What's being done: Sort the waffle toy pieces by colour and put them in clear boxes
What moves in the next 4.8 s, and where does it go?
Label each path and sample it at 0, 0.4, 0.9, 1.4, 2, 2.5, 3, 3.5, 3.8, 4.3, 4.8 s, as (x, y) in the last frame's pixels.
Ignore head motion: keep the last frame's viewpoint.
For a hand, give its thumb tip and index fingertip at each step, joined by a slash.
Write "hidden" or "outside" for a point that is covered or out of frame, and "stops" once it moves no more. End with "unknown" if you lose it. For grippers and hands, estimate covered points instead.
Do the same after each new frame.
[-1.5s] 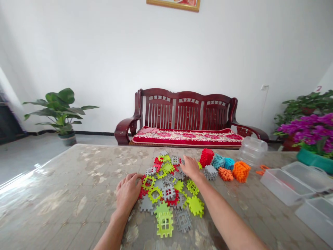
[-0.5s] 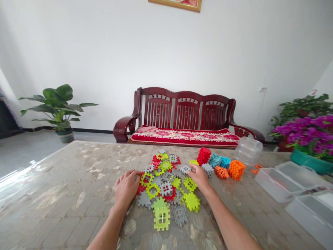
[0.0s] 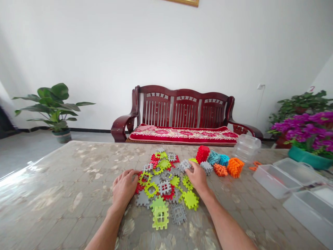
light grey waffle piece: (185, 165) (206, 162) (206, 165) stops
grey window waffle piece: (165, 187) (165, 187) (165, 187) (165, 187) (165, 187) (164, 186) (176, 173) (175, 173) (176, 171) (179, 167) (182, 168)
right hand: (187, 169)/(187, 161) (208, 164)/(213, 158) (209, 166)/(213, 159) (183, 177)/(181, 169) (177, 176)/(175, 172) (161, 195)/(161, 178) (177, 178)/(177, 165) (176, 180)/(177, 167) (180, 178)/(179, 165) (181, 172)/(182, 161) (185, 173)/(184, 162)

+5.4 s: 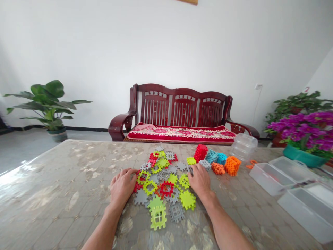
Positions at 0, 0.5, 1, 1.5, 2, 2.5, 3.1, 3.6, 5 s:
grey window waffle piece: (190, 169) (191, 170) (192, 170) (186, 169) (181, 169) (176, 168) (176, 169) (187, 167) hidden
grey waffle piece: (183, 166) (183, 166) (172, 167) (167, 167) stops
solid lime green waffle piece: (191, 160) (191, 160) (191, 160) (191, 160) (182, 158) (173, 161) stops
right hand: (191, 172)/(189, 167) (191, 172)/(187, 170) (178, 176)/(174, 172) (181, 165)/(182, 158) (179, 160)/(180, 160) (182, 171)/(175, 161) (179, 174)/(176, 166) (188, 171)/(191, 162) (181, 173)/(177, 169)

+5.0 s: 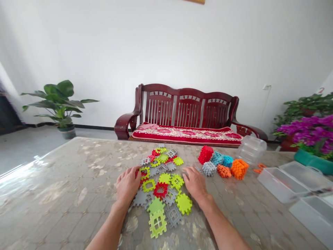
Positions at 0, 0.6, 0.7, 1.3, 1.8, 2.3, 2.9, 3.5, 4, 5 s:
grey waffle piece: (171, 167) (170, 166) (170, 166) (179, 171) (179, 171) (194, 166) (195, 168) stops
left hand: (139, 172)/(140, 168) (139, 172)/(141, 168) (139, 172)/(141, 168) (139, 171)/(141, 168) (139, 171)/(140, 168) (139, 171)/(141, 168) (138, 171)/(136, 164) (150, 174)/(149, 165) (146, 175)/(144, 167) (147, 176)/(148, 170)
right hand: (185, 174)/(182, 170) (169, 171)/(169, 166) (170, 171)/(171, 165) (192, 174)/(183, 165) (178, 174)/(180, 164) (195, 169)/(194, 156) (194, 181)/(185, 175) (195, 187)/(186, 175) (196, 185)/(189, 182) (194, 183)/(189, 184)

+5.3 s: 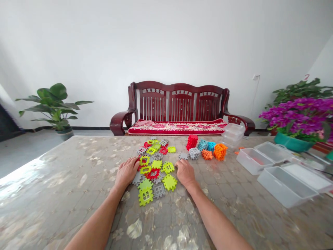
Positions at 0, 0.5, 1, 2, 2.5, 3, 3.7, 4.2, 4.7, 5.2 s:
grey window waffle piece: (183, 157) (183, 157) (181, 159) (180, 158) (180, 159) (185, 167) (201, 167) (202, 166) (198, 163) (196, 161)
grey waffle piece: (183, 156) (183, 156) (181, 157) (180, 157) (180, 158) (184, 165) (200, 165) (201, 164) (198, 161) (196, 159)
right hand: (178, 166)/(175, 167) (179, 166)/(174, 168) (185, 164)/(179, 155) (179, 159)/(179, 156) (181, 160)/(179, 157) (187, 170)/(183, 166) (202, 168)/(200, 160) (200, 165)/(202, 157) (196, 162)/(201, 152) (194, 161)/(200, 152)

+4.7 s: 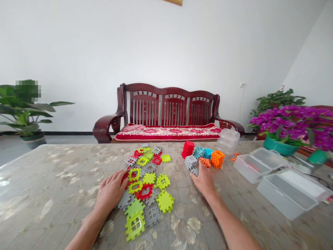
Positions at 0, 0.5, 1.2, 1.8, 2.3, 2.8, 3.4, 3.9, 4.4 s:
grey window waffle piece: (195, 172) (192, 169) (191, 167) (191, 167) (190, 165) (189, 163) (193, 166) (190, 161) hidden
grey waffle piece: (195, 170) (192, 168) (191, 166) (191, 165) (190, 164) (189, 162) (193, 165) (190, 160) hidden
right hand: (193, 172)/(199, 161) (191, 170)/(197, 160) (191, 169)/(195, 163) (190, 168)/(194, 164) (189, 167)/(194, 163) (188, 165)/(193, 161) (192, 168)/(197, 163) (186, 161)/(196, 150) (187, 160)/(196, 148)

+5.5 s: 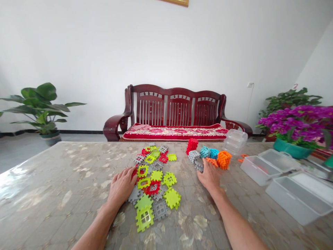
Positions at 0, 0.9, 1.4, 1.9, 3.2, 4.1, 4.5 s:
red frame waffle piece: (152, 187) (152, 187) (152, 187) (152, 187) (172, 171) (183, 170) (195, 144)
right hand: (200, 170)/(203, 159) (202, 167)/(202, 162) (202, 171)/(201, 163) (200, 170)/(200, 163) (176, 168)/(172, 168) (183, 172)/(183, 164) (195, 146)/(199, 139)

